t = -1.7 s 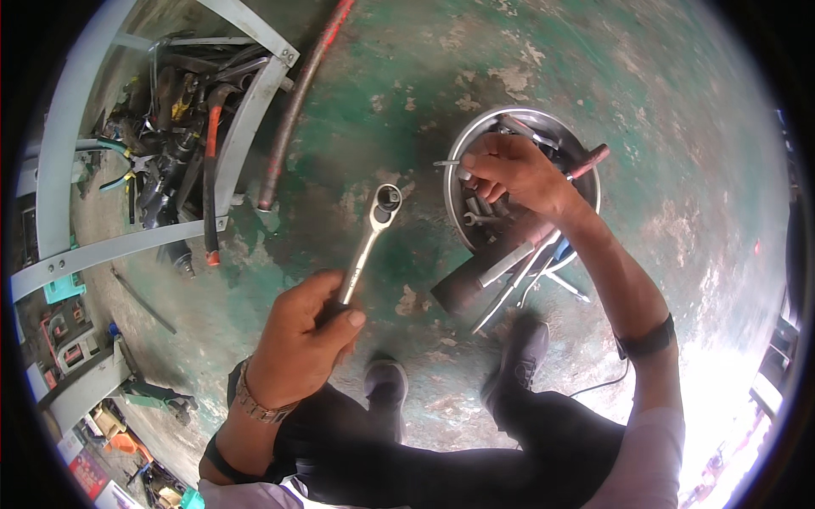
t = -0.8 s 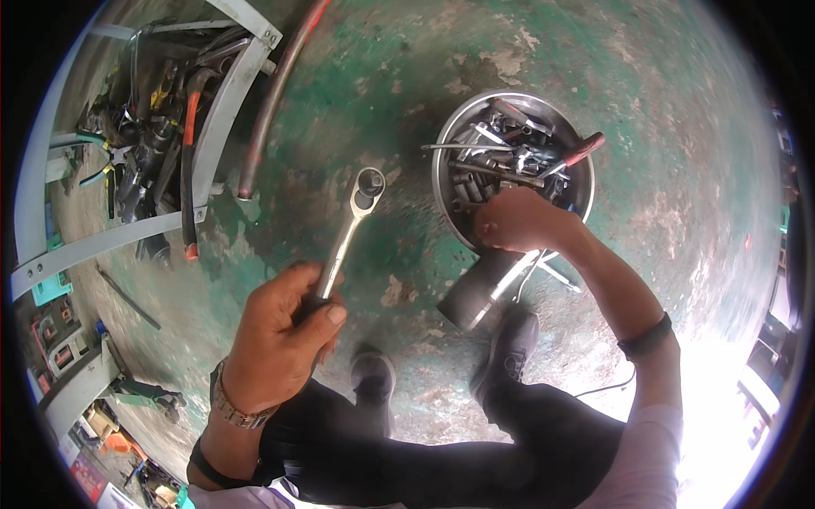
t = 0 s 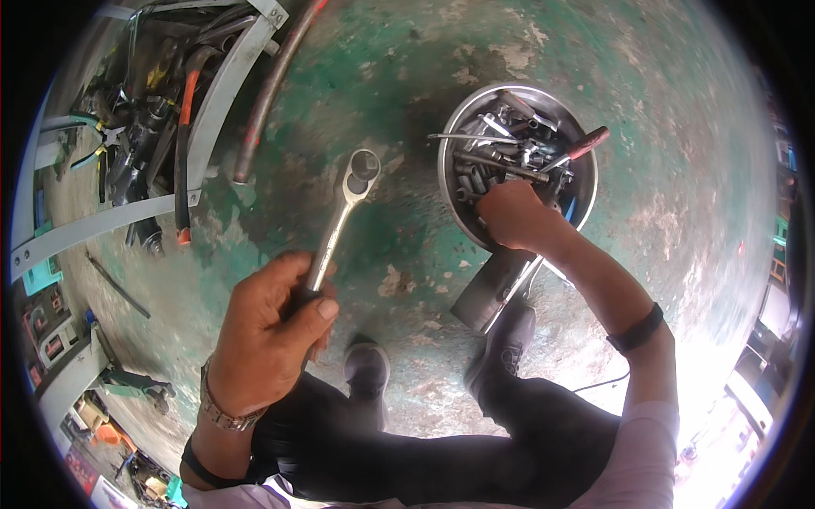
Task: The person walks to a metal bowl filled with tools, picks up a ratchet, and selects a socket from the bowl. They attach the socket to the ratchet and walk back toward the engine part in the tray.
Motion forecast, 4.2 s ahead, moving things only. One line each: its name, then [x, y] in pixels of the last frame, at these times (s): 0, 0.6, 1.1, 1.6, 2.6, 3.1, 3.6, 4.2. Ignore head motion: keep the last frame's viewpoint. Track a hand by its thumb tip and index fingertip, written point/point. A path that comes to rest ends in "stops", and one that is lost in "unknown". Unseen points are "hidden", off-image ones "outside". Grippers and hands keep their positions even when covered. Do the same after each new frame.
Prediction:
chrome ratchet wrench: [335, 230] [344, 230] [352, 233] [352, 237] [352, 245] [347, 251] [407, 349] hidden
chrome socket: hidden [473, 210] [442, 191] [422, 179] [409, 188] [402, 193] [393, 357] outside
left hand: [334, 302]/[332, 276] [342, 301]/[341, 277] [349, 298]/[349, 278] [348, 303]/[348, 279] [346, 312]/[344, 279] [341, 321]/[338, 285] [414, 428]/[419, 366] unknown
right hand: [502, 219]/[496, 219] [484, 217]/[474, 206] [449, 203]/[441, 172] [429, 198]/[428, 158] [419, 211]/[414, 175] [412, 216]/[399, 182] [428, 291]/[426, 191] unknown

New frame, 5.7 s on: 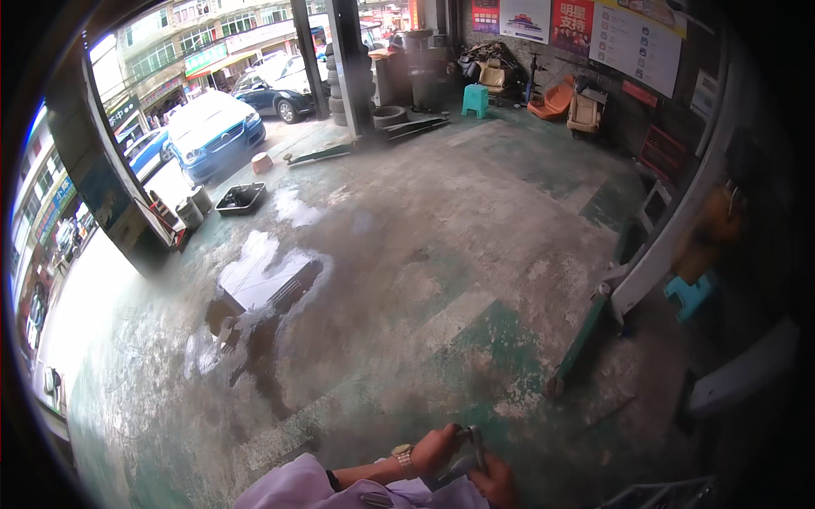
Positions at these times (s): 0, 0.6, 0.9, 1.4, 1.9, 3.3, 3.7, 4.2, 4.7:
chrome ratchet wrench: [480, 454] [481, 320] [461, 284] [403, 215] [373, 189] [332, 128] [317, 117] [293, 111] [280, 112]
chrome socket: hidden [454, 317] [423, 274] [383, 219] hidden hidden hidden hidden [272, 116]
left hand: [460, 446]/[461, 438] [460, 327]/[454, 326] [444, 286]/[438, 290] [391, 215]/[387, 218] [355, 189]/[359, 199] [322, 131]/[324, 135] [307, 121]/[309, 123] [287, 113]/[286, 114] [274, 114]/[272, 115]
right hand: [472, 473]/[471, 461] [490, 332]/[480, 322] [470, 295]/[466, 292] [411, 223]/[402, 216] [379, 188]/[371, 188] [336, 123]/[335, 125] [323, 113]/[320, 115] [299, 109]/[297, 111] [284, 111]/[283, 113]

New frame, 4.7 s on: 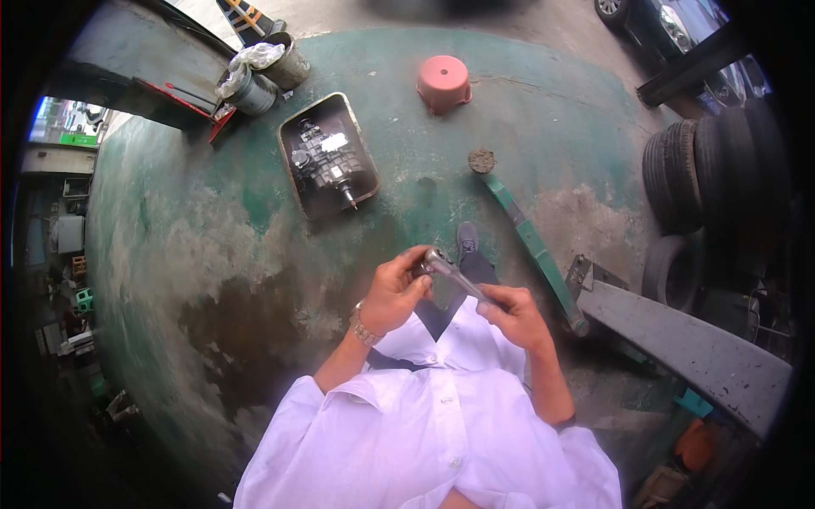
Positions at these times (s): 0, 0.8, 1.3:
chrome ratchet wrench: [465, 282] [360, 88] [319, 80]
chrome socket: [422, 266] [331, 95] [305, 99]
left hand: [430, 280]/[434, 249] [341, 94]/[333, 90] [305, 101]/[312, 102]
right hand: [481, 308]/[477, 291] [374, 80]/[366, 97] [322, 73]/[330, 78]

